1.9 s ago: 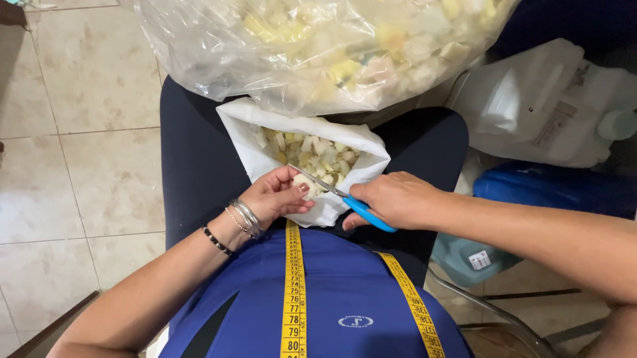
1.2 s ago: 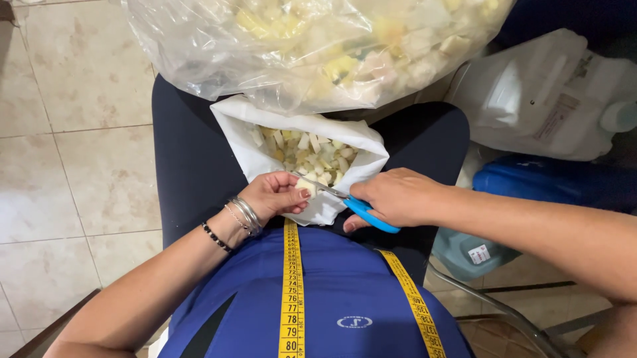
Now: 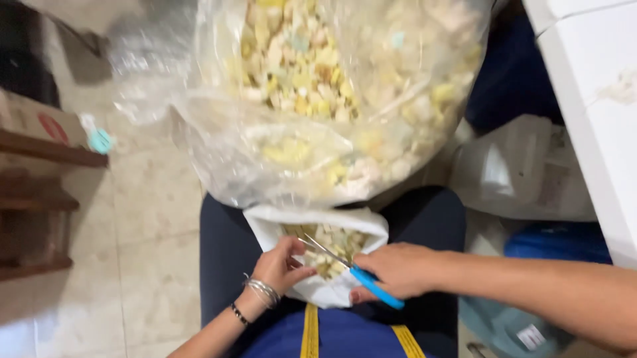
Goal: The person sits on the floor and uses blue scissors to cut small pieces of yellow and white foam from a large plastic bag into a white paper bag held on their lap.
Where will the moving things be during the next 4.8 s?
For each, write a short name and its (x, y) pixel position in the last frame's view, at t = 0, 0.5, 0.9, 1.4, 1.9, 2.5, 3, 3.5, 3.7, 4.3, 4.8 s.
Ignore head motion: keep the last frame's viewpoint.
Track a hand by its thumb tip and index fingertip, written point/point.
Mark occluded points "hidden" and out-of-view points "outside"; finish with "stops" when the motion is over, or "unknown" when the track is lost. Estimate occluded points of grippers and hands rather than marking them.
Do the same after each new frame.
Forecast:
blue-handled scissors: (352, 267) (356, 253) (362, 218) (359, 222) (365, 217) (364, 211) (363, 208) (353, 233) (345, 277) (349, 280) (352, 281)
yellow foam chunk: hidden outside outside outside outside (300, 23) (301, 31) (284, 209) (304, 260) (313, 272) (310, 275)
left hand: (313, 265)/(298, 249) (283, 67)/(287, 54) (318, 21)/outside (324, 118)/(331, 102) (294, 17)/(295, 5) (284, 34)/(286, 21) (296, 44)/(288, 23) (276, 206)/(271, 189) (304, 263)/(294, 242) (323, 276)/(321, 261) (318, 283)/(321, 268)
right hand: (351, 302)/(367, 276) (359, 295)/(348, 244) (358, 250)/(352, 215) (354, 261)/(349, 215) (356, 252)/(352, 216) (352, 241)/(353, 216) (355, 240)/(352, 211) (349, 267)/(355, 235) (342, 312)/(352, 274) (343, 305)/(367, 289) (348, 313)/(367, 285)

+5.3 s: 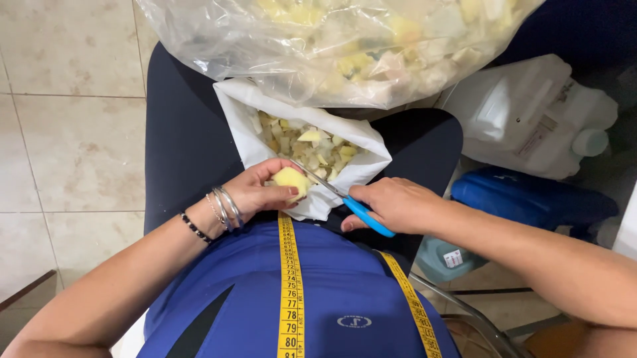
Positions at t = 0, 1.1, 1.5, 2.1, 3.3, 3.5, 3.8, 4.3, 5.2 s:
yellow foam chunk: (290, 183) (307, 187) (297, 186) (300, 186) (308, 185) (298, 180) (299, 177) (296, 180) (295, 171)
left hand: (300, 192)/(302, 172) (309, 197)/(310, 189) (302, 192)/(302, 183) (307, 195)/(305, 190) (306, 193)/(309, 185) (302, 188)/(305, 178) (299, 186)/(301, 172) (299, 189)/(298, 174) (297, 182)/(287, 160)

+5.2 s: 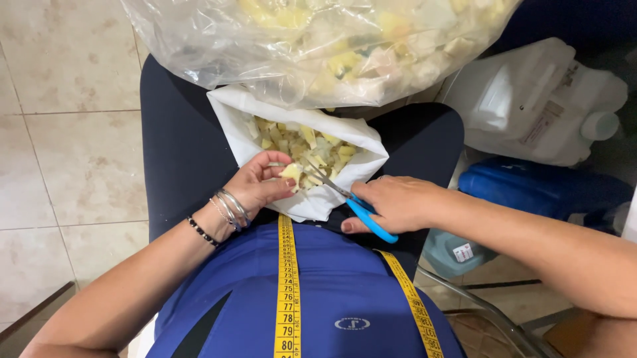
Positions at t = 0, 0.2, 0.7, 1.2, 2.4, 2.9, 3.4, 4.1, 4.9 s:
blue-handled scissors: (349, 198) (347, 207) (344, 205) (364, 137) (388, 104) (384, 129) (360, 145) outside outside
small white bag: (299, 149) (299, 149) (299, 149) (306, 155) (310, 159) (312, 157) (311, 154) (332, 179) outside
left hand: (295, 184)/(285, 163) (300, 189)/(283, 166) (300, 190)/(277, 167) (319, 185)/(331, 156) (282, 210)/(283, 188) (264, 146)/(264, 136) (283, 144)/(269, 127) (171, 167)/(182, 97) outside/(138, 306)
right hand: (340, 226)/(366, 210) (340, 238)/(363, 216) (336, 230)/(364, 219) (369, 161)/(371, 119) (414, 129)/(406, 95) (386, 149)/(392, 110) (362, 165)/(369, 131) outside outside

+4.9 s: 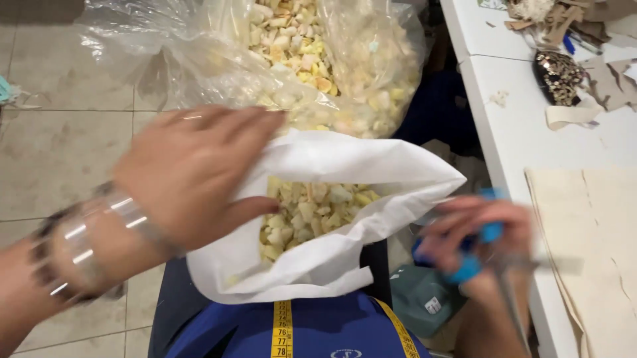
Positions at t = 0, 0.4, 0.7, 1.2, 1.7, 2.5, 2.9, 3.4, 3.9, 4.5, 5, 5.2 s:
blue-handled scissors: (493, 257) (356, 288) (427, 253) (347, 217) (344, 221) (346, 162) (350, 145) (391, 163) (408, 208) (400, 199) (373, 201) (381, 205)
small white bag: (318, 214) (332, 215) (323, 216) (305, 208) (296, 205) (308, 204) (307, 204) (314, 207) (316, 198) stops
pinkish white foam piece: hidden hidden hidden hidden hidden hidden hidden hidden hidden (310, 40) (314, 194) (310, 193)
left hand: (287, 212)/(289, 124) (297, 161)/(304, 160) (226, 204)/(226, 195) (244, 188)/(239, 183) (229, 181)/(230, 168) (275, 176)/(283, 171) (306, 249)/(314, 251) (322, 193)/(326, 194) (333, 99)/(324, 59) (319, 38)/(317, 38) (316, 176)/(316, 182) (310, 188)/(313, 181)
right hand: (423, 257)/(465, 218) (372, 297)/(352, 272) (432, 263)/(411, 232) (364, 227)/(352, 204) (361, 233)/(345, 205) (353, 163)/(359, 152) (356, 153)/(362, 138) (370, 165)/(393, 148) (384, 218)/(390, 208) (377, 210)/(382, 199) (349, 220)/(359, 200) (355, 225)/(365, 205)

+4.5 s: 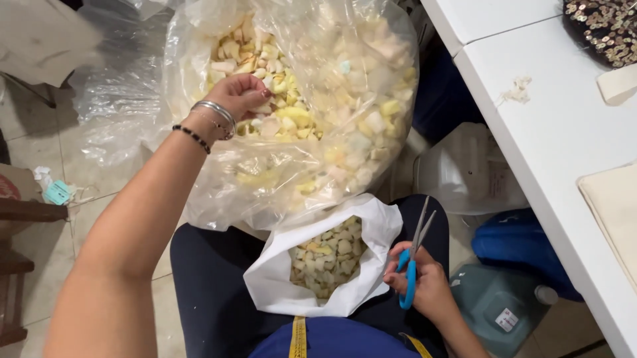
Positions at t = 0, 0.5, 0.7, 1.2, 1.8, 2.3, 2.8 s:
blue-handled scissors: (412, 255) (378, 267) (388, 271) (355, 296) (341, 297) (364, 297) (337, 299)
pinkish white foam piece: (261, 105) (316, 262) (312, 261) (320, 266) (322, 279) (309, 272) (316, 266)
left hand: (272, 99)/(268, 101) (313, 243)/(317, 245) (309, 257)/(314, 244) (315, 270)/(310, 255) (318, 282)/(312, 275) (306, 276)/(296, 266) (315, 273)/(302, 265)
right hand: (385, 276)/(391, 257) (353, 300)/(364, 265) (361, 304)/(371, 271) (347, 334)/(360, 293) (336, 328)/(354, 301) (357, 325)/(367, 311) (331, 318)/(344, 322)

